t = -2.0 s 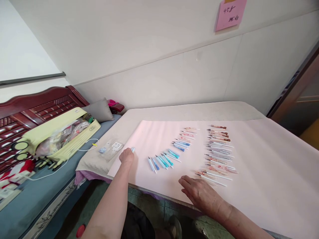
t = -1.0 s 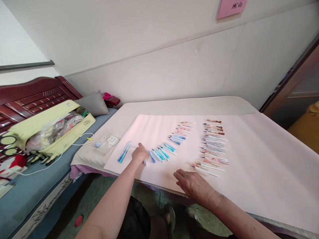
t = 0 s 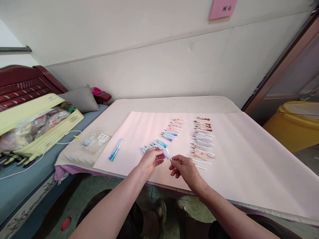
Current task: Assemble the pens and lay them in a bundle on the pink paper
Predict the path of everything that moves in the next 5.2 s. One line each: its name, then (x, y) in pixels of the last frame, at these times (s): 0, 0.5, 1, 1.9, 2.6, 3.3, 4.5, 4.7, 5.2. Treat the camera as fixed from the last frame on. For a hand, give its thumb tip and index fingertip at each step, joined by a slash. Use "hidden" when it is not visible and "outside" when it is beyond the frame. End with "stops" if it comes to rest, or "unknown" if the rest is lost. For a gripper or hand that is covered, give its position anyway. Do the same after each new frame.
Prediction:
pale blue pen grip section: (164, 153) (154, 149) (157, 146) (166, 154) (166, 155) (140, 136) (139, 139) (146, 142) (151, 145)
white pen refill: (169, 158) (164, 160) (166, 158) (171, 160) (170, 160) (145, 140) (141, 143) (152, 147) (157, 150)
blue pen barrel: (145, 151) (145, 151) (145, 151) (145, 151) (145, 151) (145, 151) (159, 159) (167, 158) (168, 160)
left hand: (164, 150)/(162, 150) (154, 144)/(155, 143) (159, 144)/(159, 145) (166, 149)/(165, 151) (166, 150)/(165, 153) (141, 136)/(140, 136) (139, 138)/(138, 139) (148, 141)/(147, 143) (154, 143)/(153, 145)
right hand: (171, 161)/(171, 163) (169, 166)/(169, 169) (170, 166)/(171, 169) (173, 166)/(174, 163) (172, 164)/(173, 163) (168, 165)/(168, 165) (162, 163)/(164, 165) (171, 163)/(172, 166) (176, 165)/(174, 169)

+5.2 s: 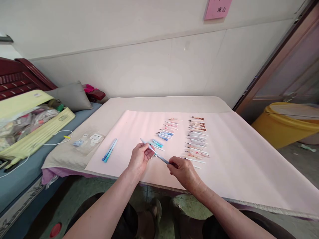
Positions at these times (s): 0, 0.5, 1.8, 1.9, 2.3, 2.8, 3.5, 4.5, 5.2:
pale blue pen grip section: (146, 145) (151, 146) (153, 146) (151, 146) (152, 146) (150, 147) (152, 148) (151, 145) (151, 142)
blue pen barrel: (163, 160) (164, 159) (162, 159) (161, 159) (161, 159) (160, 160) (164, 166) (159, 161) (152, 161)
left hand: (149, 144)/(148, 145) (157, 147)/(157, 148) (157, 148)/(156, 146) (156, 147)/(156, 146) (156, 147)/(155, 145) (156, 147)/(154, 146) (158, 149)/(155, 145) (156, 148)/(156, 148) (153, 148)/(155, 148)
right hand: (171, 165)/(169, 169) (170, 164)/(168, 167) (166, 166)/(167, 169) (166, 166)/(166, 170) (166, 167)/(165, 169) (165, 167)/(164, 170) (166, 166)/(163, 169) (164, 170)/(160, 164) (162, 171)/(164, 166)

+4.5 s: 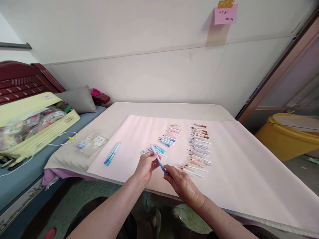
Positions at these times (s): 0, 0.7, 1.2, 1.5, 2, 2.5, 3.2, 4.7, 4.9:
pale blue pen grip section: (154, 150) (154, 147) (130, 146) (120, 146) (118, 148) stops
blue pen barrel: (162, 167) (155, 167) (106, 162) (107, 162) (112, 161) stops
pale teal pen grip section: hidden hidden hidden hidden (143, 153) (143, 153) (137, 150) (134, 145) (142, 150)
white pen refill: hidden hidden (147, 158) (147, 158) (147, 158) (147, 158) (147, 158) (151, 167) (161, 161)
left hand: (159, 154)/(159, 153) (155, 153)/(158, 153) (120, 148)/(120, 148) (118, 149)/(118, 148) (139, 150)/(137, 151) (145, 158)/(142, 153) (139, 148)/(138, 148) (133, 143)/(131, 142) (141, 147)/(140, 146)
right hand: (167, 176)/(163, 170) (165, 178)/(166, 173) (168, 179)/(169, 180) (169, 179)/(171, 181) (170, 183)/(171, 184) (170, 187)/(170, 186) (169, 183)/(169, 184) (158, 170)/(160, 175) (168, 167)/(171, 175)

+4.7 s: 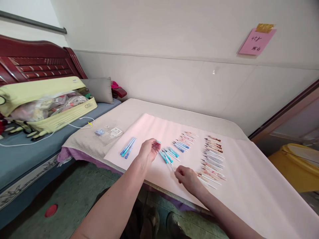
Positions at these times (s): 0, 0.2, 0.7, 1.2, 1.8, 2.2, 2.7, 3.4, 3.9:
pale teal pen grip section: (156, 142) (163, 149) (171, 151) (171, 149) (185, 160) (182, 158) (186, 164) (149, 131) (146, 131)
white pen refill: (171, 167) (185, 163) (192, 168) (189, 167) (194, 170) (190, 170) (192, 172) (157, 134) (154, 134)
left hand: (156, 140)/(154, 139) (163, 146)/(162, 145) (171, 151)/(170, 149) (174, 151)/(171, 146) (188, 160)/(186, 159) (185, 158)/(183, 157) (190, 163)/(186, 163) (151, 132)/(150, 131) (148, 131)/(147, 130)
right hand: (176, 172)/(177, 177) (190, 171)/(192, 179) (196, 178)/(199, 184) (194, 177)/(197, 184) (193, 175)/(196, 181) (191, 176)/(192, 181) (190, 174)/(192, 179) (174, 173)/(171, 166) (161, 164)/(164, 163)

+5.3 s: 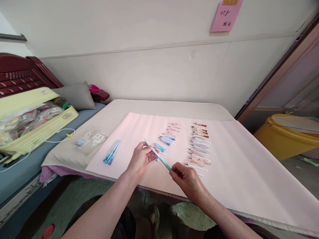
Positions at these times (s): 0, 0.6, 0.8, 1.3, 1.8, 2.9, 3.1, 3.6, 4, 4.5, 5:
pale teal pen grip section: (149, 145) (155, 147) (154, 146) (157, 148) (155, 150) (156, 150) (156, 150) (153, 147) (157, 146) (155, 145) (120, 143)
teal pen barrel: (166, 165) (167, 163) (166, 162) (167, 162) (166, 166) (168, 171) (168, 170) (164, 166) (164, 168) (158, 167) (115, 159)
left hand: (153, 146)/(151, 146) (159, 150)/(158, 149) (159, 150)/(159, 149) (163, 152)/(162, 152) (162, 152)/(161, 151) (162, 153)/(158, 149) (162, 153)/(159, 149) (158, 151)/(158, 149) (162, 153)/(162, 152) (157, 150)/(158, 150) (121, 147)/(119, 146)
right hand: (172, 172)/(174, 176) (173, 171)/(175, 176) (172, 168)/(173, 174) (170, 169)/(172, 174) (169, 170)/(170, 175) (169, 171)/(170, 177) (168, 170)/(170, 176) (169, 177)/(166, 166) (169, 178)/(165, 171) (168, 180)/(165, 170) (168, 180)/(163, 174)

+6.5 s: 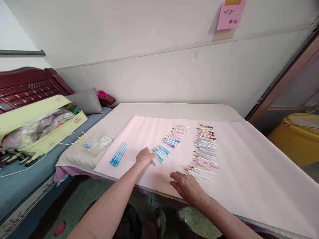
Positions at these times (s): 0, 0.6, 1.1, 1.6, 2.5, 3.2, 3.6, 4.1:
pale aqua pen grip section: (153, 161) (147, 151) (140, 153) (143, 151) (150, 150) (148, 150) (139, 146) (133, 145)
white pen refill: (157, 157) (157, 157) (156, 159) (152, 157) (157, 157) (158, 155) (149, 149) (144, 148)
turquoise pen barrel: (159, 157) (159, 157) (159, 157) (159, 157) (159, 157) (159, 157) (158, 155) (152, 155)
left hand: (153, 155)/(150, 155) (150, 149)/(147, 147) (145, 147)/(144, 148) (145, 147)/(143, 147) (157, 150)/(155, 149) (154, 148)/(151, 146) (145, 145)/(143, 144) (140, 144)/(138, 143)
right hand: (173, 182)/(172, 181) (167, 165)/(167, 165) (162, 165)/(162, 167) (161, 166)/(162, 170) (163, 162)/(163, 167) (165, 154)/(164, 160) (160, 160)/(162, 159) (156, 160)/(157, 161)

